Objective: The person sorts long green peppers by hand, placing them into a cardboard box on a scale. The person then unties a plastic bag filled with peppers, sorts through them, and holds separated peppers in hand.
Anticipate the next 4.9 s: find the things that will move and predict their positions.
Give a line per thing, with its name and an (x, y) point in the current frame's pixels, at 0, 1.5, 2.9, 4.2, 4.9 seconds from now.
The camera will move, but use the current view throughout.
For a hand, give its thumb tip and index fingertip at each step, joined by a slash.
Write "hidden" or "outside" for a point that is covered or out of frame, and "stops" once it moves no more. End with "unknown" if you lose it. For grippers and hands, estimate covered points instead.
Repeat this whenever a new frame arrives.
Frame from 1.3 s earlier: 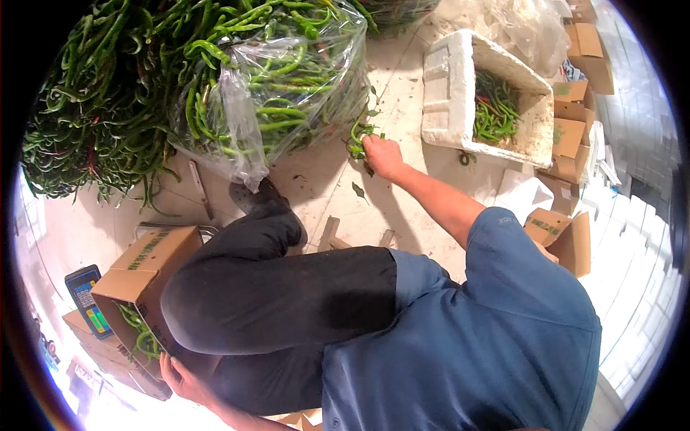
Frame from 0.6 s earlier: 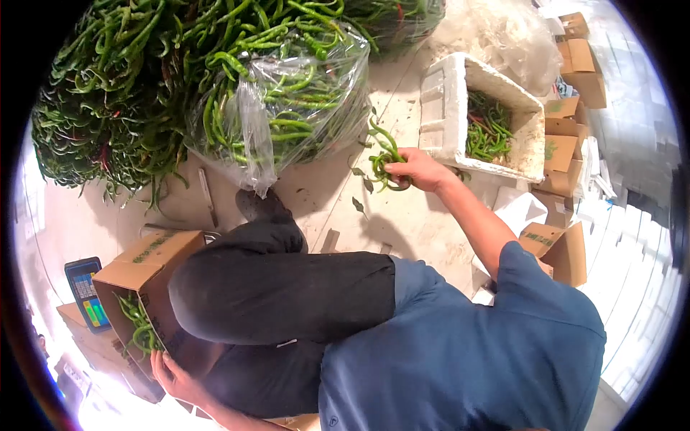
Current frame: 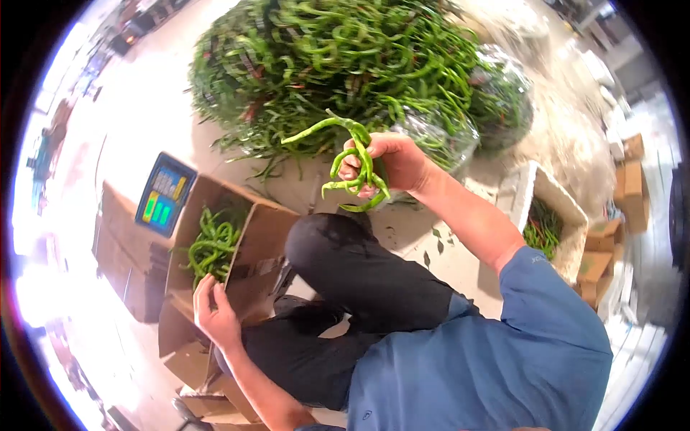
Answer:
small green pepper piece: hidden (454, 229) (454, 229) (491, 210) (496, 228)
small curled pepper: (511, 265) (511, 265) (511, 265) (511, 265) (503, 251)
left hand: (217, 288)/(210, 278) (182, 307)/(178, 300) (217, 277)/(208, 272) (230, 276)/(222, 276) (220, 288)/(211, 283)
right hand: (372, 150)/(354, 158) (440, 206)/(448, 197) (433, 253)/(434, 244) (492, 215)/(495, 208) (505, 264)/(506, 268)

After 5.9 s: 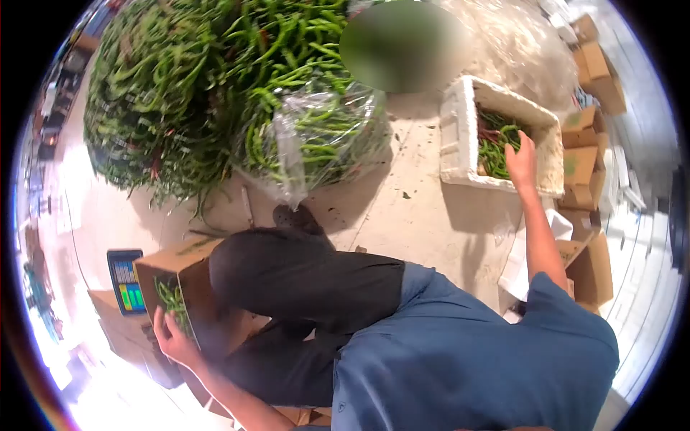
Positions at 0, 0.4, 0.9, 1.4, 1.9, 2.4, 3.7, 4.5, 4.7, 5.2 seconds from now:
long yellow-green pepper: hidden hidden hidden hidden (247, 143) (255, 157) (171, 334) (190, 322) (190, 316) (178, 308)
left hand: (166, 317)/(160, 308) (179, 294)/(172, 287) (192, 292)/(189, 282) (194, 284)/(190, 276) (194, 281)/(190, 273) (193, 286)/(190, 277) (167, 344)/(158, 303) (159, 315)/(155, 292) (156, 305)/(161, 300) (155, 296)/(166, 291)
right hand: (507, 145)/(517, 131) (302, 168)/(305, 152) (266, 148)/(257, 144) (267, 146)/(258, 143) (259, 173)/(255, 170) (272, 203)/(271, 196) (271, 384)/(258, 382) (273, 221)/(272, 217) (282, 171)/(281, 164) (293, 126)/(293, 121)

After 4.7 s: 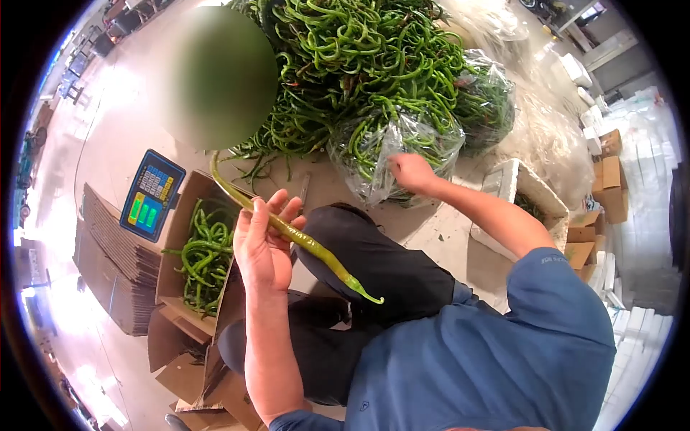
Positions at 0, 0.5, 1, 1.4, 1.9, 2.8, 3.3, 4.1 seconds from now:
long yellow-green pepper: (293, 234) (283, 218) (280, 210) (279, 211) (277, 214) (278, 218) (285, 230) (303, 257)
long olive pepper with a red tip: hidden hidden hidden hidden (392, 138) (385, 153) (348, 166) (322, 234)
left hand: (256, 202)/(260, 203) (261, 192)/(274, 196) (268, 192)/(280, 192) (269, 192)/(282, 196) (270, 197)/(282, 198) (270, 198)/(283, 198) (275, 212)/(281, 205) (283, 257)/(301, 224)
right hand: (394, 165)/(390, 160) (405, 139)/(404, 135) (409, 136)/(410, 135) (390, 145)/(400, 139) (408, 166)/(409, 165) (394, 178)/(403, 174) (408, 224)/(415, 217) (406, 248)/(407, 237)

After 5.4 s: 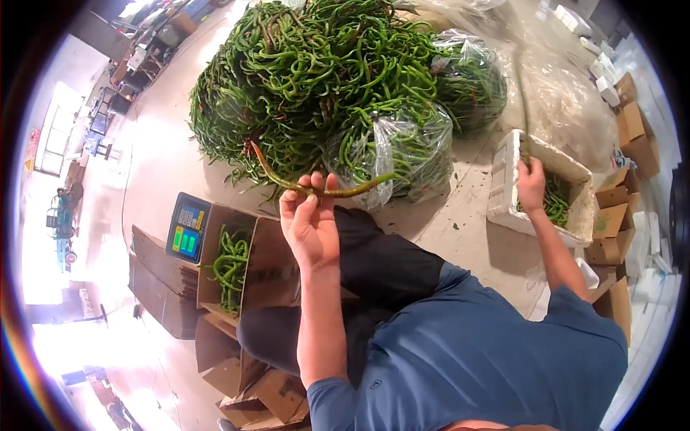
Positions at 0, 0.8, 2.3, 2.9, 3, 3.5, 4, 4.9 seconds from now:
long olive pepper with a red tip: (317, 192) (222, 290) hidden hidden hidden hidden hidden hidden
left hand: (313, 198)/(296, 194) (193, 311)/(181, 298) (235, 347)/(234, 348) (239, 352)/(231, 349) (238, 351)/(239, 350) (193, 332)/(190, 327) (262, 269)/(245, 251) (191, 272)/(182, 269)
right hand: (523, 162)/(527, 156) (456, 160)/(455, 156) (428, 177)/(432, 183) (418, 190)/(419, 195) (392, 211)/(396, 204) (421, 209)/(421, 200) (401, 200)/(399, 190) (346, 163)/(342, 155)

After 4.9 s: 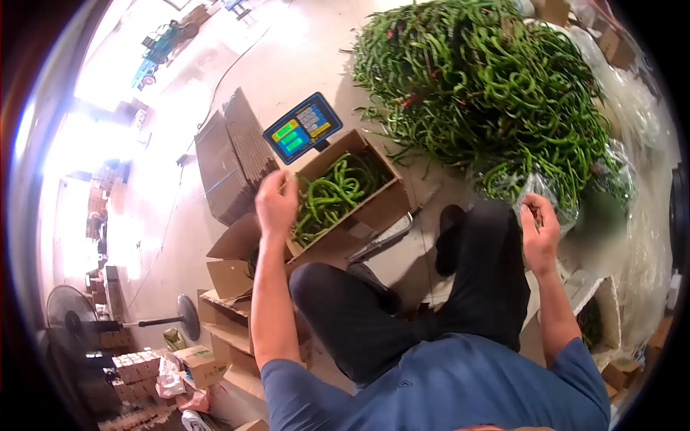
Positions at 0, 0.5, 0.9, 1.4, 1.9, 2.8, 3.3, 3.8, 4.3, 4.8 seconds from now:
open cardboard box of green peppers: (343, 199) (343, 202) (353, 207) (350, 210) (340, 211) (323, 198) stops
left hand: (296, 180)/(287, 169) (271, 153)/(260, 138) (256, 162)/(247, 147) (251, 166)/(242, 153) (250, 166)/(243, 152) (288, 182)/(284, 161) (406, 244)/(406, 231) (418, 225)/(418, 212) (429, 214)/(427, 200) (421, 213)/(421, 199)
right hand: (527, 209)/(526, 198) (386, 136)/(392, 141) (375, 162)/(378, 169) (364, 152)/(367, 156) (357, 142)/(360, 144) (543, 187)/(550, 182) (542, 209)/(562, 198) (547, 200)/(547, 203) (539, 190)/(538, 192) (553, 208)/(553, 209)

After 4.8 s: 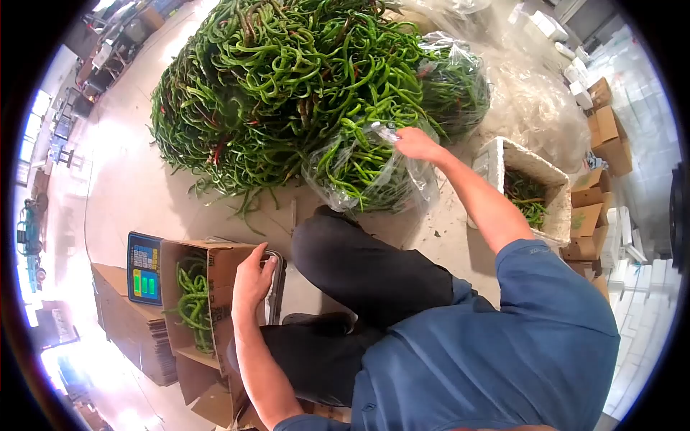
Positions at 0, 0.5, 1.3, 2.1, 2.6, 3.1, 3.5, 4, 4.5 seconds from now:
clear plastic bag of green peppers: (369, 167) (390, 183) (385, 192) stops
handful of bright green peppers: hidden hidden hidden (399, 132) (348, 118) (232, 211) (233, 209) (227, 222) (233, 262)
left hand: (274, 260)/(267, 245) (277, 271)/(270, 254) (307, 206)/(304, 195) (294, 207)/(295, 198) (289, 228)/(286, 214) (254, 260)/(243, 244) (231, 267)/(232, 255) (323, 328)/(323, 314) (183, 301)/(191, 268)
right hand: (398, 143)/(401, 144) (444, 201)/(443, 196) (402, 174)/(377, 147) (410, 132)/(405, 129) (355, 73)/(339, 88) (214, 178)/(205, 191) (219, 176)/(212, 187) (216, 180)/(206, 197) (215, 231)/(211, 250)

